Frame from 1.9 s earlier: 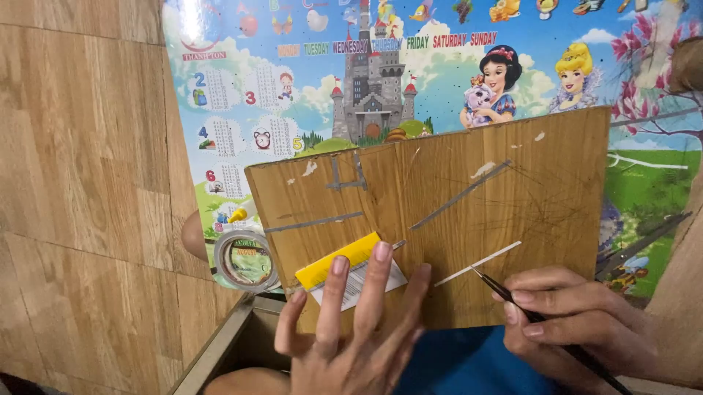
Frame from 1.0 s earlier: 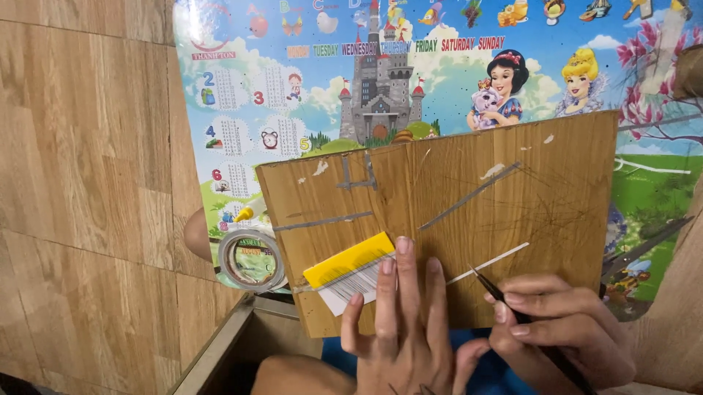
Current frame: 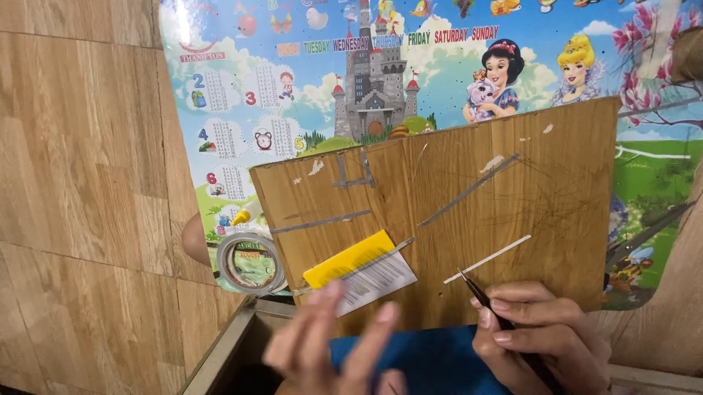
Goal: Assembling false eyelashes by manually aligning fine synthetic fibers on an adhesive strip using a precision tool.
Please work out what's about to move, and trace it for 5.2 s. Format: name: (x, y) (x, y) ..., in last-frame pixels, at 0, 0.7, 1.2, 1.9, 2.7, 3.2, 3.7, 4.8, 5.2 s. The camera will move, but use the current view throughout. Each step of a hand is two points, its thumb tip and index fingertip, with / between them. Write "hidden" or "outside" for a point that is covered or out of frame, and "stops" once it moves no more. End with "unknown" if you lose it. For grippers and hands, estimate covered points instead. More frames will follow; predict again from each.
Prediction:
black precision tweezers: (509, 327) (486, 325) (476, 325) (478, 324) (477, 322) (473, 322) (473, 322) (478, 328) (480, 326)
left hand: (394, 374)/(388, 307) (285, 309)/(290, 261) (291, 308)/(302, 258) (286, 309)/(301, 259) (284, 306)/(303, 258) (285, 304)/(307, 258) (284, 307)/(311, 260) (417, 315)/(437, 263) (417, 284)/(442, 251)
right hand: (477, 313)/(500, 338) (459, 315)/(477, 334) (454, 317)/(466, 333) (454, 312)/(464, 329) (453, 315)/(463, 325) (450, 307)/(457, 330) (452, 315)/(460, 327) (454, 318)/(464, 330) (455, 310)/(460, 330)

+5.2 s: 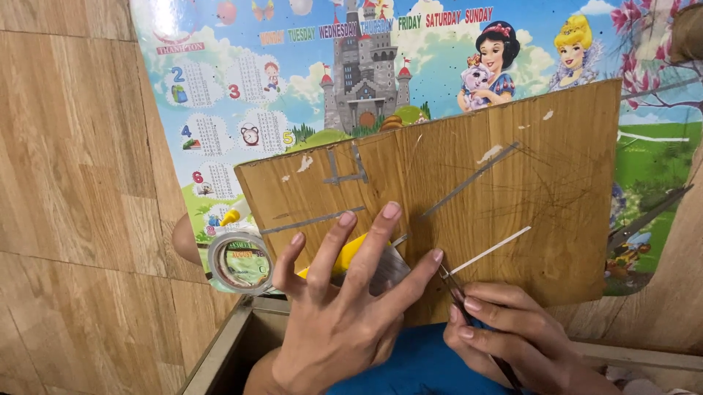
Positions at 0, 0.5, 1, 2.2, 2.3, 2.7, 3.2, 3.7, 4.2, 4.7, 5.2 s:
black precision tweezers: (479, 325) (479, 326) (480, 327) (504, 342) (504, 336) (512, 332) (512, 333) (518, 336) (530, 341) (531, 332) (510, 302)
left hand: (413, 289)/(438, 252) (412, 291)/(439, 253) (395, 297)/(438, 280) (299, 317)/(288, 274) (298, 314)/(287, 269) (304, 310)/(289, 263) (303, 309)/(291, 263) (302, 310)/(292, 261) (300, 311)/(293, 262) (302, 307)/(292, 258) (289, 319)/(279, 267)
right hand: (453, 308)/(458, 329) (454, 308)/(456, 325) (459, 315)/(467, 330) (546, 383)/(511, 353) (576, 394)/(510, 346) (486, 348)/(498, 337) (481, 349)/(492, 339) (569, 366)/(530, 342) (480, 333)/(522, 346) (491, 309)/(528, 337) (461, 281)/(492, 300)

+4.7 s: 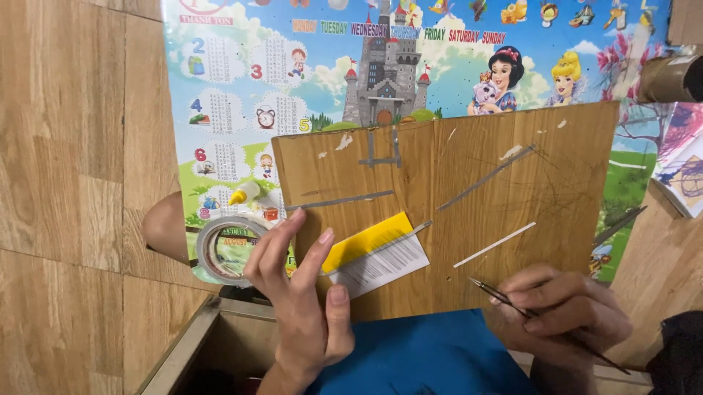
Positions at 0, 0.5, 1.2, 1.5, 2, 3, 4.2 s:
black precision tweezers: (535, 318) (533, 282) (465, 255) (456, 255) (479, 246) (485, 263) (494, 267)
left hand: (337, 284)/(330, 236) (326, 295)/(320, 242) (329, 299)/(322, 250) (328, 299)/(324, 249) stops
right hand: (498, 299)/(533, 323) (484, 267)/(517, 282) (423, 225)/(444, 248) (415, 234)/(434, 250) (436, 213)/(458, 238) (445, 229)/(465, 263) (454, 231)/(479, 274)

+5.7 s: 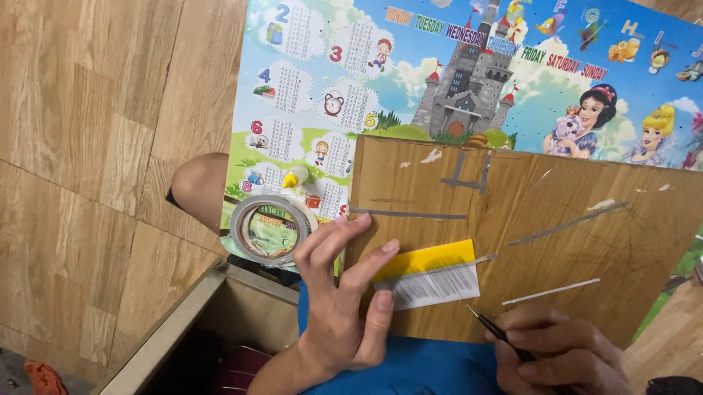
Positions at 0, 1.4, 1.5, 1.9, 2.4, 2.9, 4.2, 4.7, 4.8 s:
black precision tweezers: (526, 355) (522, 345) (521, 344) (519, 343) (522, 346) (524, 346) (525, 352) (519, 347) (518, 345)
left hand: (386, 291)/(391, 245) (391, 292)/(405, 245) stops
right hand: (488, 341)/(526, 375) (486, 333)/(516, 354) (488, 332)/(517, 356) (484, 330)/(513, 352) (484, 334)/(517, 356) (486, 329)/(521, 360) (487, 340)/(520, 365) (481, 335)/(514, 355) (480, 330)/(515, 358)

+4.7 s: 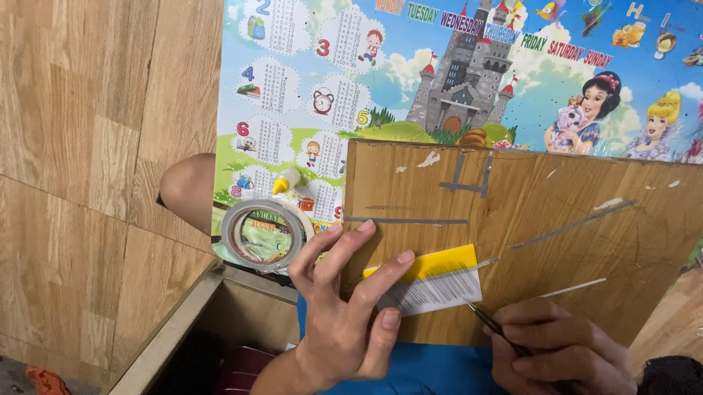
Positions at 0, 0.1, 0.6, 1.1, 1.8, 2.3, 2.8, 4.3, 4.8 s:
left hand: (387, 307)/(405, 258) (385, 308)/(406, 258) (385, 307)/(405, 257) (385, 306)/(405, 256) (382, 307)/(405, 257) (384, 306)/(406, 257) (383, 305)/(407, 254) (385, 304)/(409, 257) (394, 310)/(423, 266)
right hand: (486, 341)/(521, 362) (485, 336)/(522, 366) (487, 337)/(526, 367) (484, 336)/(523, 367) (484, 326)/(520, 360) stops

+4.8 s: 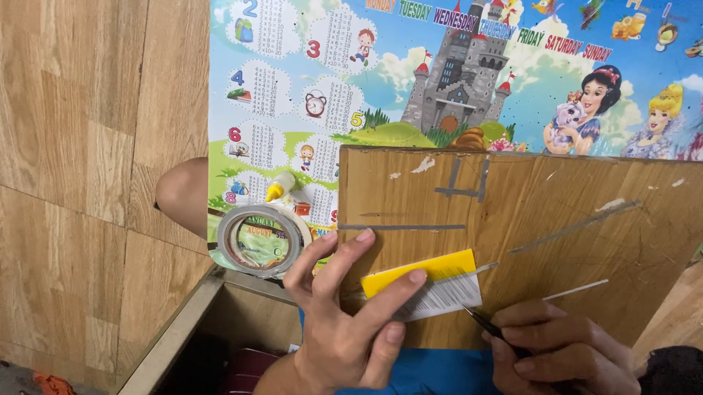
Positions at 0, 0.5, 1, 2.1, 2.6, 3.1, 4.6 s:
black precision tweezers: (524, 354) (527, 355) (528, 355) (533, 363) (532, 362) (532, 363) (536, 370)
left hand: (389, 324)/(419, 275) (385, 323)/(406, 275) (406, 319)/(437, 282) (422, 311)/(447, 280) (422, 306)/(448, 282) (421, 306)/(448, 282) (393, 313)/(406, 271)
right hand: (487, 337)/(525, 370) (489, 339)/(526, 369) (487, 341)/(526, 369) (555, 385)/(537, 377) (484, 339)/(531, 379) (492, 339)/(536, 386) (565, 383)/(525, 359)

